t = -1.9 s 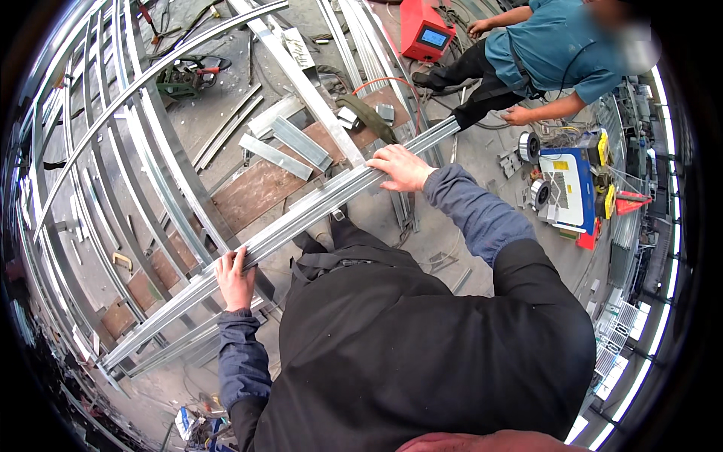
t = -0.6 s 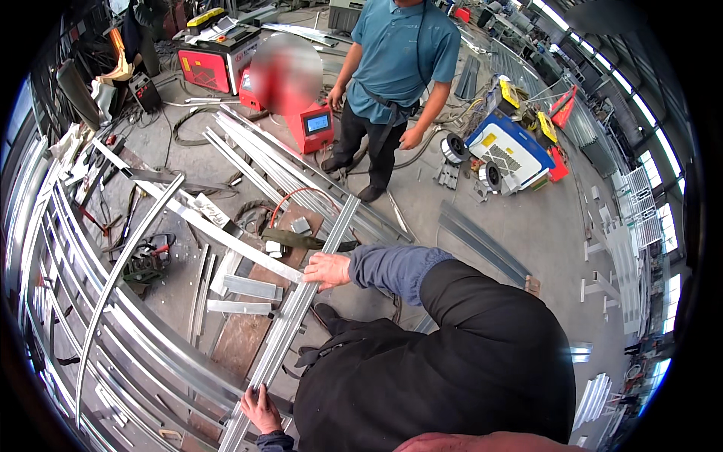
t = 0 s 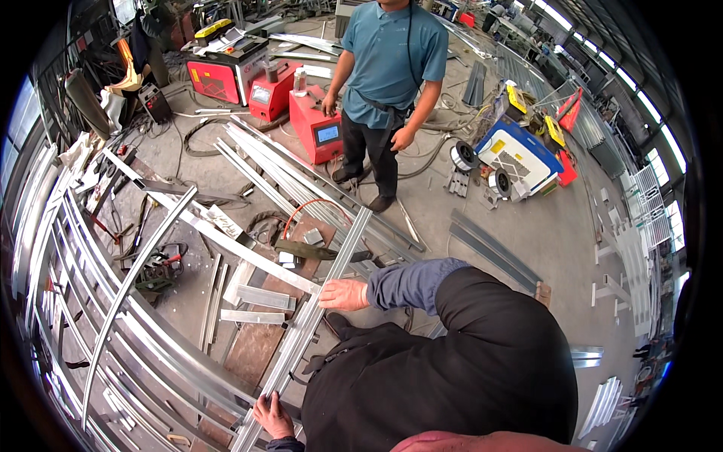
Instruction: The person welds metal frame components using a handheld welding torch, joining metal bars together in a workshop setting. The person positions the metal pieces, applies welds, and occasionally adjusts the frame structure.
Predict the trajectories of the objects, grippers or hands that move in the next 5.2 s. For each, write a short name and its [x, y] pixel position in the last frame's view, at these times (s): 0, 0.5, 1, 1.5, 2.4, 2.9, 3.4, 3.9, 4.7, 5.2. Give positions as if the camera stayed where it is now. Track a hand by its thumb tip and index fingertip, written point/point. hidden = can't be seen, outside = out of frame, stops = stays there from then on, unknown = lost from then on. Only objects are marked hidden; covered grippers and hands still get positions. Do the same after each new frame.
left hand: [278, 404]/[275, 394] [279, 405]/[275, 394] [279, 405]/[275, 394] [278, 405]/[275, 394] [280, 408]/[275, 392] [285, 402]/[277, 390] [266, 430]/[256, 420] outside stops
right hand: [334, 306]/[320, 304] [334, 308]/[320, 305] [346, 291]/[330, 287] [347, 294]/[329, 288] [317, 328]/[302, 327] [305, 372]/[285, 375] [307, 365]/[284, 369] [310, 366]/[288, 368] [153, 346]/[139, 323] [259, 429]/[250, 420]

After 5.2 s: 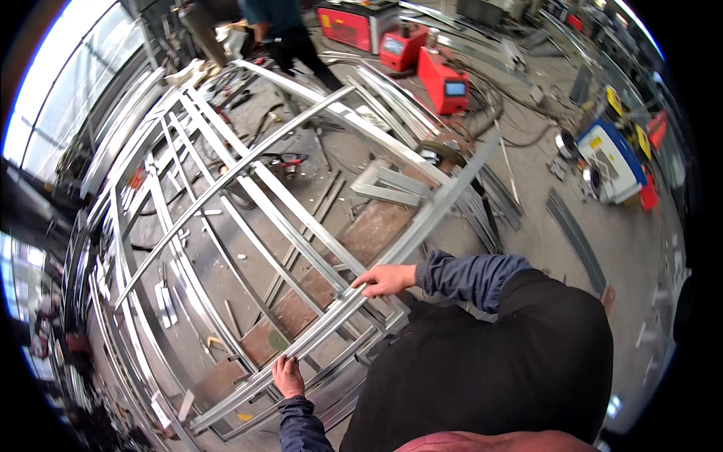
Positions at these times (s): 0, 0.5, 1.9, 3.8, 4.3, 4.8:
handheld welding torch with yellow-taped grip: [429, 153] [429, 153] [420, 153] [374, 287] [305, 373] [245, 403]
left hand: [297, 363]/[294, 359] [294, 367]/[283, 355] [317, 371]/[301, 361] [361, 369]/[338, 345] [362, 379]/[353, 352] [298, 395]/[298, 377]
right hand: [366, 295]/[356, 289] [470, 216]/[461, 211] [438, 142]/[427, 140] [426, 338]/[422, 324] [367, 373]/[357, 359] [259, 410]/[248, 389]

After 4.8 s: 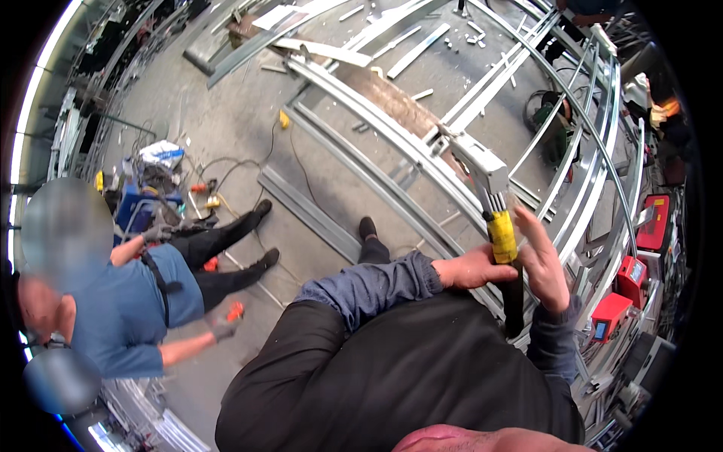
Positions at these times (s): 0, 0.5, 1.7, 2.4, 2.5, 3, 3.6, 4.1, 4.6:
handheld welding torch with yellow-taped grip: [496, 203] [476, 141] [508, 195] [477, 175] [475, 173] [475, 177] [479, 170] [481, 176] [486, 168]
left hand: [513, 277]/[519, 267] [451, 237]/[463, 225] [364, 157]/[373, 131] [368, 131]/[374, 117] [368, 131]/[373, 119] [370, 143]/[363, 118] [305, 103]/[324, 118] [305, 99]/[319, 111] [400, 134]/[393, 117]
right hand: [521, 246]/[519, 213] [494, 133]/[472, 147] [508, 194]/[501, 193] [474, 176]/[469, 179] [472, 177]/[467, 179] [470, 181]/[464, 179] [477, 174]/[471, 179] [479, 177]/[475, 180] [486, 166]/[479, 167]

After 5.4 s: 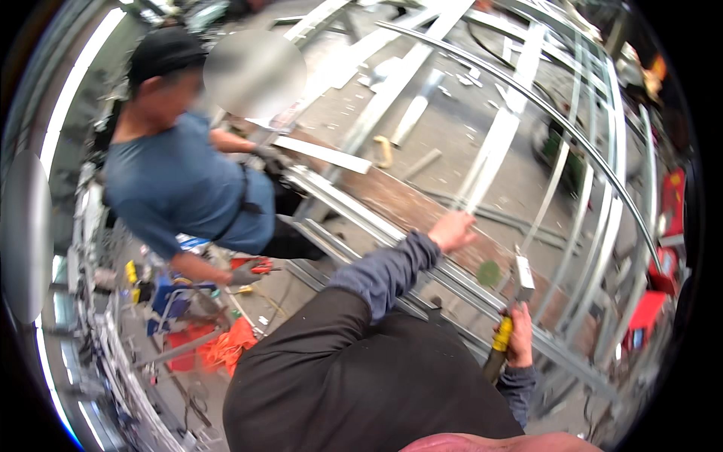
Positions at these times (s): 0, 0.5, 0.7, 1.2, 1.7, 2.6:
handheld welding torch with yellow-taped grip: [516, 301] [496, 275] [498, 267] [505, 277] [505, 273] [491, 289]
left hand: [468, 236]/[466, 223] [378, 292]/[381, 281] [380, 290]/[383, 279] [384, 290]/[388, 278] [378, 287]/[381, 274] [355, 231]/[356, 214]
right hand: [513, 307]/[509, 305] [499, 278]/[493, 280] [501, 271]/[494, 274] [506, 281]/[498, 283] [507, 278]/[499, 281] [489, 290]/[483, 292]

